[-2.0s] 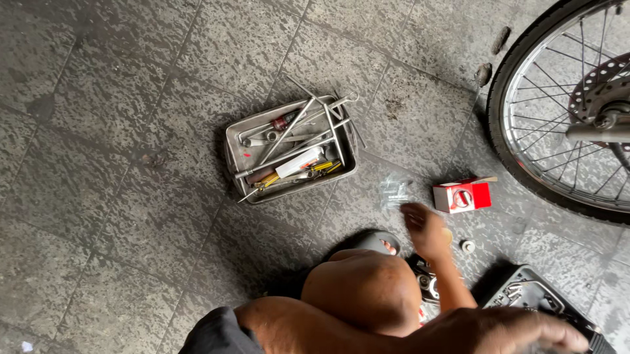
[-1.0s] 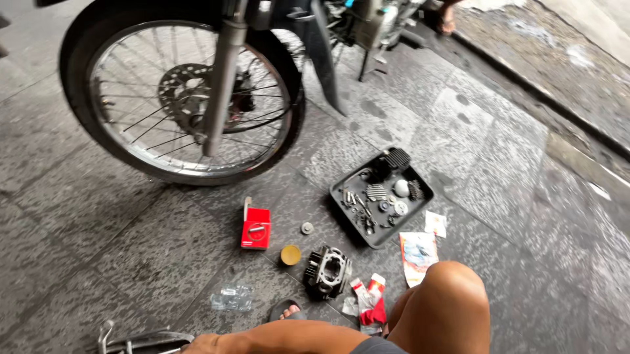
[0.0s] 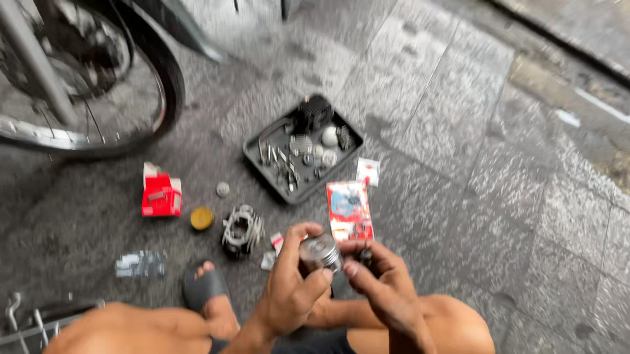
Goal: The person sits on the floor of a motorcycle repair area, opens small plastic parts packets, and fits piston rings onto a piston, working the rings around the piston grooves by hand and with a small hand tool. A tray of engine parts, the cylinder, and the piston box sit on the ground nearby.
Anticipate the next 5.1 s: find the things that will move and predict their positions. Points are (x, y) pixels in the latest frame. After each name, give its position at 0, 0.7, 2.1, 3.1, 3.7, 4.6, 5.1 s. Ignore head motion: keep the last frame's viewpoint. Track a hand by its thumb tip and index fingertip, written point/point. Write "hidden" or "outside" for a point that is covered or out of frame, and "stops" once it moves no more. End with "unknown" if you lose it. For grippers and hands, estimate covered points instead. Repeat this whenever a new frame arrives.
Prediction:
silver piston: (320, 254) (311, 270) (289, 263) (296, 275) (261, 267) (238, 274) (246, 267)
small screwdriver with black and yellow handle: (365, 257) (348, 267) (326, 293) (322, 294) (395, 286) (478, 276) (444, 241)
left hand: (324, 275)/(317, 234) (312, 283)/(317, 251) (293, 279)/(284, 243) (298, 285)/(291, 254) (258, 272)/(266, 250) (238, 282)/(235, 262) (251, 262)/(251, 247)
right hand: (344, 271)/(339, 254) (325, 279)/(332, 266) (325, 287)/(310, 277) (322, 289)/(314, 288) (348, 266)/(342, 266) (461, 254)/(464, 252) (435, 218)/(442, 218)

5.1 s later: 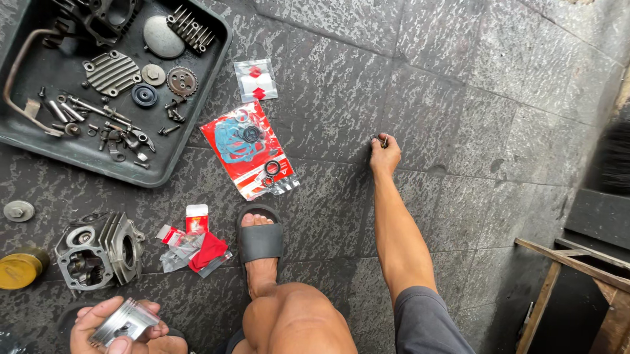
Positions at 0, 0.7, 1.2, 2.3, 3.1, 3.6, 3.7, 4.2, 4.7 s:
silver piston: (124, 325) (147, 307) (154, 301) outside outside outside outside outside outside
small screwdriver with black and yellow handle: (385, 143) (379, 129) (369, 125) outside outside outside outside outside outside
left hand: (125, 321)/(119, 284) (147, 317)/(141, 287) (156, 313)/(147, 276) outside outside outside outside outside outside
right hand: (371, 121)/(380, 116) (357, 124)/(365, 127) (349, 114)/(357, 111) outside outside outside outside outside outside

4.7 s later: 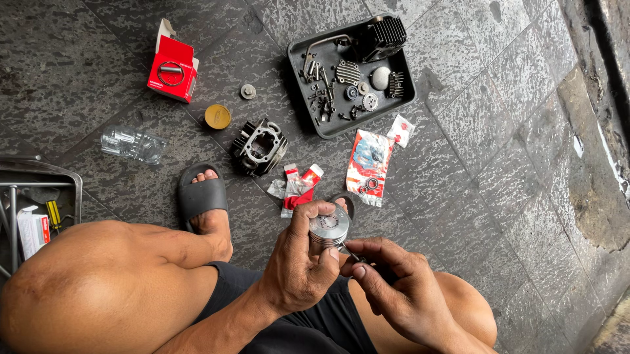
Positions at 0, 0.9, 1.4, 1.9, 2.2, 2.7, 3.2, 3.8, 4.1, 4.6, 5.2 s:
small screwdriver with black and yellow handle: (370, 265) (344, 253) (342, 239) (360, 251) (361, 246) (340, 258) (338, 259) (345, 264) (374, 248) (372, 243) (355, 258)
left hand: (330, 250)/(331, 208) (333, 247)/(330, 214) (325, 237)/(322, 205) (325, 244)/(330, 215) (324, 248)/(333, 223) (327, 250)/(329, 214) (323, 249)/(328, 214) (323, 251)/(331, 218) (325, 251)/(330, 217) (329, 253)/(331, 220) (327, 248)/(322, 205)
right hand: (357, 267)/(348, 246) (345, 254)/(339, 249) (344, 246)/(336, 239) (349, 259)/(349, 242) (344, 253)/(349, 239) (340, 263)/(339, 248) (339, 269)/(338, 248) (341, 273)/(337, 248) (350, 252)/(353, 240) (347, 248)/(355, 241) (352, 265)/(343, 240)

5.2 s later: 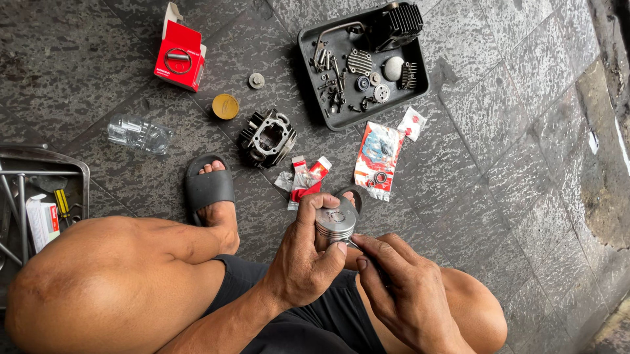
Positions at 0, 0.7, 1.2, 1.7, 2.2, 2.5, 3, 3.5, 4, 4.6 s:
silver piston: (336, 222) (337, 226) (333, 222) (332, 220) (333, 222) (333, 221) (328, 223) (321, 227) (317, 227) (309, 221)
small screwdriver with black and yellow handle: (368, 257) (367, 246) (369, 248) (371, 251) (370, 244) (370, 243) (372, 245) (362, 251) (361, 252) (353, 257)
left hand: (339, 246)/(335, 202) (344, 250)/(337, 204) (337, 244)/(331, 198) (335, 239)/(333, 199) (332, 239)/(335, 202) (332, 238)/(336, 203) (328, 241)/(331, 206) (324, 248)/(328, 207) (321, 250)/(324, 208) (319, 241)/(312, 199)
right hand: (364, 264)/(356, 238) (355, 242)/(352, 250) (357, 238)/(355, 243) (350, 239)/(358, 242) (351, 238)/(358, 238) (349, 237)/(357, 235) (347, 234)/(351, 233) (339, 245)/(345, 241) (337, 243)/(343, 241) (346, 262)/(338, 231)

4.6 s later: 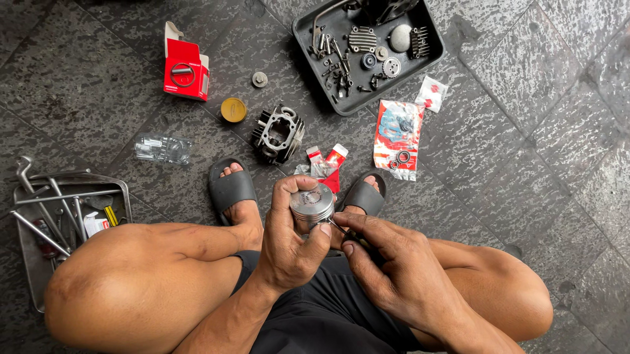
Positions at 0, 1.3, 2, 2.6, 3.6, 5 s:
silver piston: (312, 207) (327, 201) (331, 207) stops
small screwdriver with black and yellow handle: (356, 239) (362, 223) (371, 231) (365, 232) (359, 235) (365, 216)
left hand: (324, 227)/(313, 185) (332, 213)/(331, 176) (337, 223)/(336, 179) (327, 224)/(336, 189) stops
right hand: (350, 245)/(338, 215) (362, 228)/(355, 214) (360, 237)/(355, 213) (352, 240)/(350, 214) (346, 243)/(346, 217) (344, 223)/(349, 196)

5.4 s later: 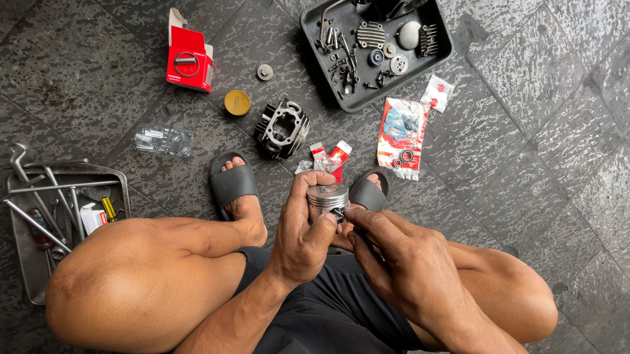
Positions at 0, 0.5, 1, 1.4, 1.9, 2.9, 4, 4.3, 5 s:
silver piston: (328, 202) (329, 204) (329, 203) (328, 204) (321, 202) (318, 198) (336, 206) stops
small screwdriver with black and yellow handle: (366, 237) (362, 235) (362, 235) (361, 234) (366, 236) (356, 229) (381, 237) (384, 240) (374, 234)
left hand: (328, 219)/(332, 182) (330, 218)/(335, 185) (331, 220)/(335, 183) (331, 217)/(336, 183) (326, 219)/(324, 180) (323, 220)/(316, 173) (336, 226)/(342, 183) (336, 228)/(345, 187) (354, 225)/(339, 178)
right hand: (355, 243)/(350, 209) (352, 241)/(349, 210) (353, 243)/(350, 214) (351, 239)/(349, 210) (359, 244)/(353, 213) (355, 232)/(347, 215) (374, 243)/(360, 216) (378, 248)/(360, 219) (369, 247)/(361, 214)

